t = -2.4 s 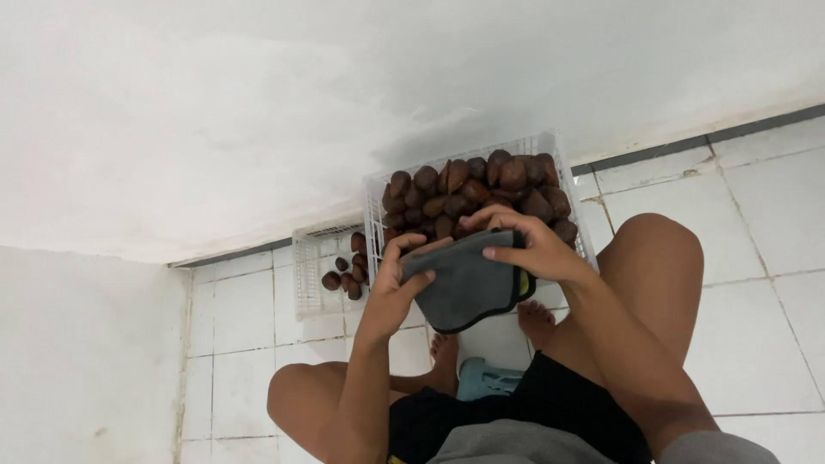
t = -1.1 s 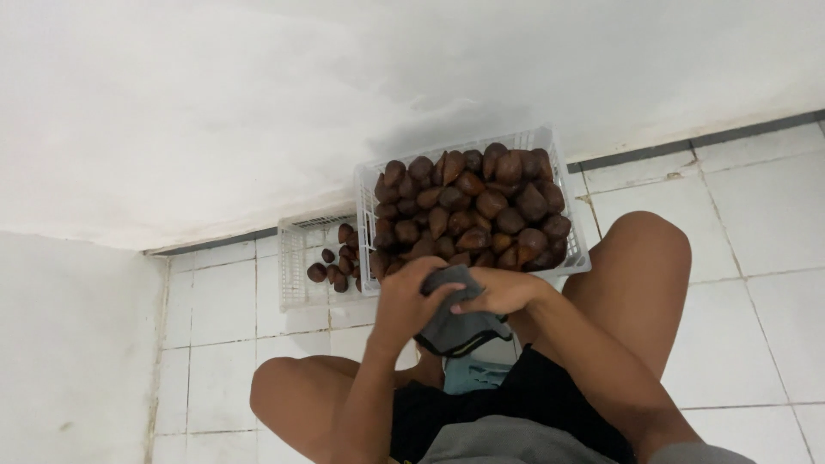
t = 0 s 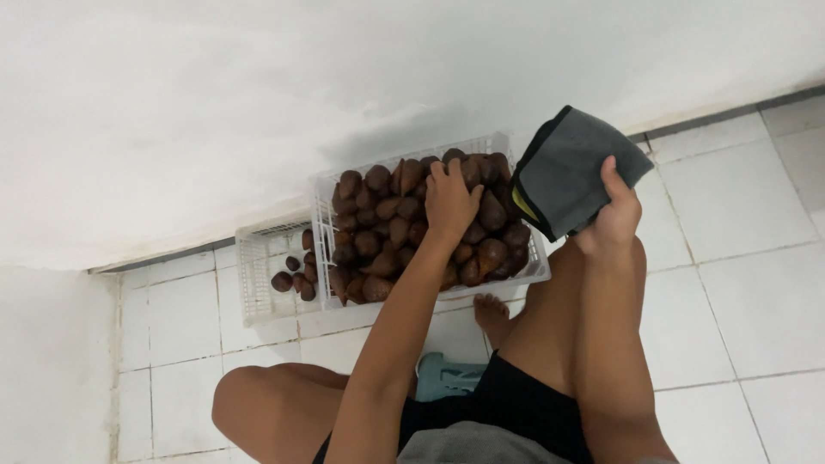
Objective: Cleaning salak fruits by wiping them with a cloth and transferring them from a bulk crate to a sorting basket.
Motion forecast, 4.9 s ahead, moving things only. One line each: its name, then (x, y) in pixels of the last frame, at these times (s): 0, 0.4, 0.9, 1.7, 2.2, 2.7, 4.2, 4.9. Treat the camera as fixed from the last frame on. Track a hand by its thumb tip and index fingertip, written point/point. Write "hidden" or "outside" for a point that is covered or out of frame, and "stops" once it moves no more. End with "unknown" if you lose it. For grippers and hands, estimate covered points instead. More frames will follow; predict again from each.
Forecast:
gray cloth with yellow lining: (576, 171) (559, 161) (396, 258) (393, 267) (464, 225) (430, 255) (431, 268) (453, 226)
brown salak fruit: (468, 173) (445, 213) (374, 285) (369, 292) (359, 287) (354, 281) (385, 284) (353, 289)
left hand: (480, 187)/(454, 163) (455, 227)/(437, 198) (410, 281)/(378, 250) (406, 289)/(364, 260) (395, 280)/(377, 252) (369, 271)/(371, 248) (384, 263)/(398, 246) (352, 265)/(380, 252)
right hand: (612, 153)/(596, 148) (577, 166)/(596, 173) (397, 262)/(392, 247) (398, 265)/(381, 249) (482, 225)/(490, 206) (433, 258)/(439, 229) (434, 264)/(442, 236) (477, 211)/(457, 205)

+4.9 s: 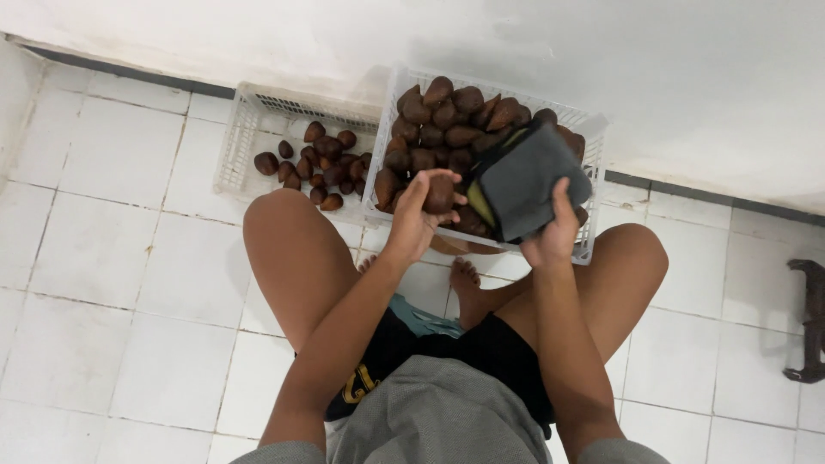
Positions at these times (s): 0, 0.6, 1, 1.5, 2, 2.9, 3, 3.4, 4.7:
gray cloth with yellow lining: (531, 180) (481, 186) (536, 183) (534, 179) (511, 189) (508, 195) (503, 195) (505, 196) (496, 198)
brown salak fruit: (438, 195) (450, 192) (454, 192) (460, 195) (469, 201) (477, 204) (473, 203) stops
left hand: (425, 173)/(452, 173) (445, 187)/(452, 174) (450, 191)/(452, 174) (465, 204)/(456, 176) (478, 213)/(467, 183) (486, 212)/(474, 187) (484, 211)/(472, 186) (485, 212)/(474, 188) (483, 212)/(471, 193)
right hand: (570, 177)/(543, 163) (479, 191)/(496, 184) (557, 215)/(567, 203) (569, 185)/(558, 173) (524, 197)/(529, 190) (502, 191)/(505, 198) (490, 196)/(499, 195) (498, 190)/(503, 192) (495, 201)/(498, 189)

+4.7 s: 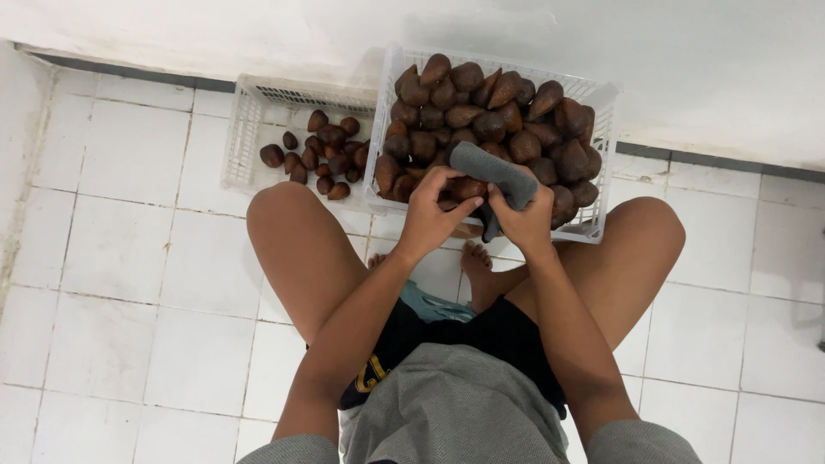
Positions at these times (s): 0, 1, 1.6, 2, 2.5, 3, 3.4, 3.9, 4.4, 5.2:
gray cloth with yellow lining: (495, 179) (520, 165) (469, 179) (488, 175) (486, 171) (500, 170) (528, 163) (515, 171) stops
brown salak fruit: (467, 188) (441, 159) (450, 196) (460, 194) (473, 190) (452, 164) (454, 162) (466, 176) (462, 185) (462, 190)
left hand: (481, 195)/(468, 176) (425, 159)/(440, 146) (473, 200)/(462, 168) (480, 199)/(491, 191) (479, 193)/(482, 171) (448, 164)/(446, 151) (450, 172)/(443, 149) (454, 177)/(469, 152) (464, 192)/(472, 159) (459, 198)/(472, 167)
right hand: (495, 182)/(497, 169) (552, 158)/(547, 153) (466, 215)/(475, 164) (491, 173)/(479, 168) (499, 165)/(481, 166) (516, 177)/(530, 177) (572, 164)/(560, 166) (540, 158)/(531, 157) (532, 166)/(518, 166) (537, 165)/(539, 142)

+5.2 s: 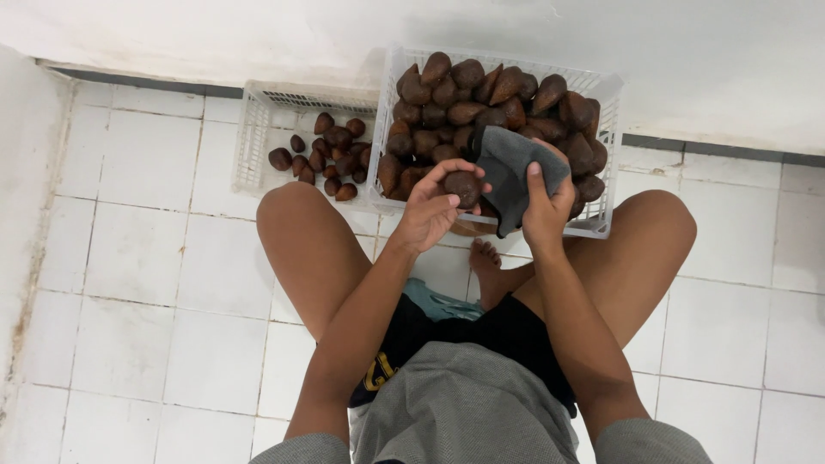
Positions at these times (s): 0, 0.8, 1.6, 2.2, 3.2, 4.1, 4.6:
gray cloth with yellow lining: (518, 174) (512, 176) (509, 177) (478, 171) (497, 172) (497, 172) (471, 168)
brown salak fruit: (462, 189) (454, 186) (454, 184) (469, 199) (489, 192) (495, 187) (462, 195)
left hand: (458, 198)/(471, 166) (463, 198)/(464, 168) (457, 203)/(461, 165) (480, 202)/(478, 178) (497, 204)/(497, 177) (490, 196)/(491, 185) (473, 198)/(468, 186)
right hand: (536, 162)/(538, 140) (532, 163)/(534, 141) (529, 163)/(530, 143) (486, 175)/(476, 159) (523, 156)/(494, 157) (516, 149)/(504, 163) (483, 181)/(473, 155)

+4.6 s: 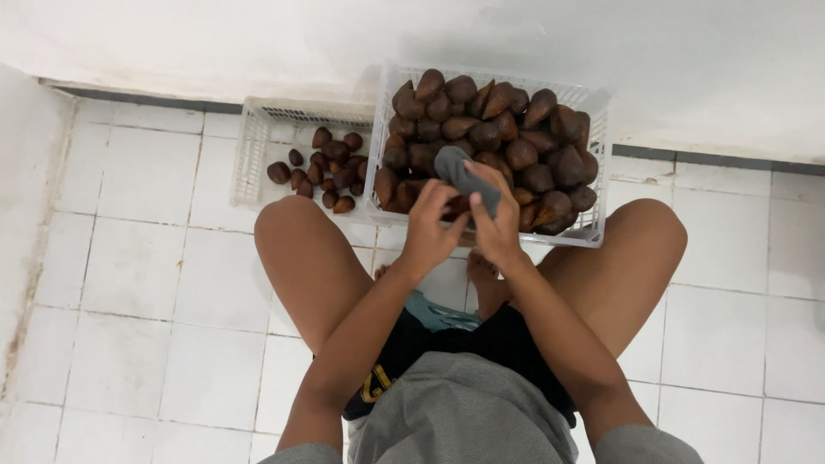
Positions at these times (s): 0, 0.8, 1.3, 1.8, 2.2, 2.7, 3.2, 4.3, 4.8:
gray cloth with yellow lining: (465, 178) (490, 179) (467, 176) (487, 168) (471, 171) (497, 169) (481, 175) (519, 168) (489, 175)
brown salak fruit: (458, 204) (476, 197) (446, 194) (477, 186) (455, 195) (480, 179) (466, 198) (451, 178) (466, 185)
left hand: (468, 207)/(463, 195) (482, 209)/(477, 177) (462, 189)/(465, 174) (484, 200)/(470, 165) (470, 197)/(464, 171) (480, 194)/(478, 160) (471, 205)/(468, 175) (447, 181)/(448, 153) (472, 200)/(456, 166)
right hand: (478, 190)/(468, 165) (509, 178)/(508, 174) (472, 211)/(476, 165) (503, 157)/(496, 161) (477, 196)/(481, 156) (516, 174)/(499, 167) (490, 175)/(475, 164) (563, 153)/(537, 158) (496, 165)/(491, 167)

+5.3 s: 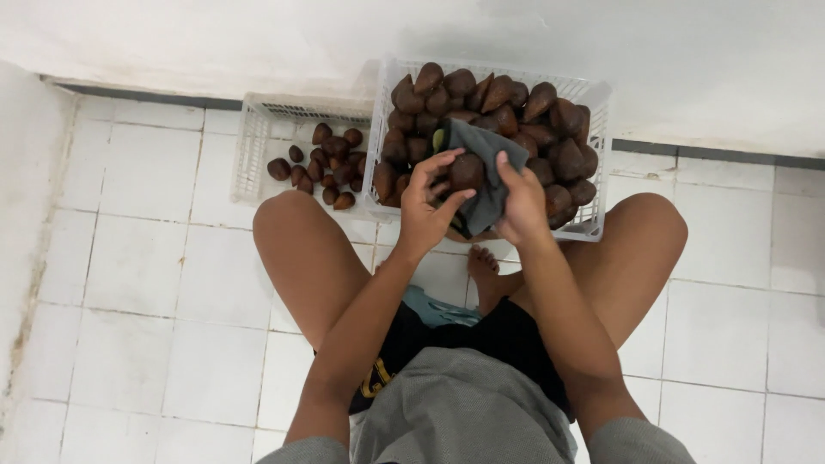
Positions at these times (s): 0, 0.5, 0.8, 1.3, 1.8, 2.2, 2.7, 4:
gray cloth with yellow lining: (487, 168) (477, 161) (496, 162) (485, 164) (478, 169) (445, 168) (470, 227) (324, 219)
brown salak fruit: (465, 173) (456, 173) (431, 169) (461, 171) (471, 187) (419, 175) (359, 162) hidden
left hand: (472, 186)/(454, 155) (461, 185)/(443, 156) (434, 168)/(431, 147) (461, 185)/(445, 151) (470, 202)/(457, 175) (444, 186)/(442, 174) (347, 162)/(344, 153) (253, 157)/(238, 150)
right hand: (499, 150)/(485, 157) (485, 163)/(484, 157) (513, 172)/(513, 153) (491, 147)/(491, 148) (493, 153)/(480, 160) (453, 198)/(448, 166) (520, 188)/(473, 166) (312, 181)/(339, 195)

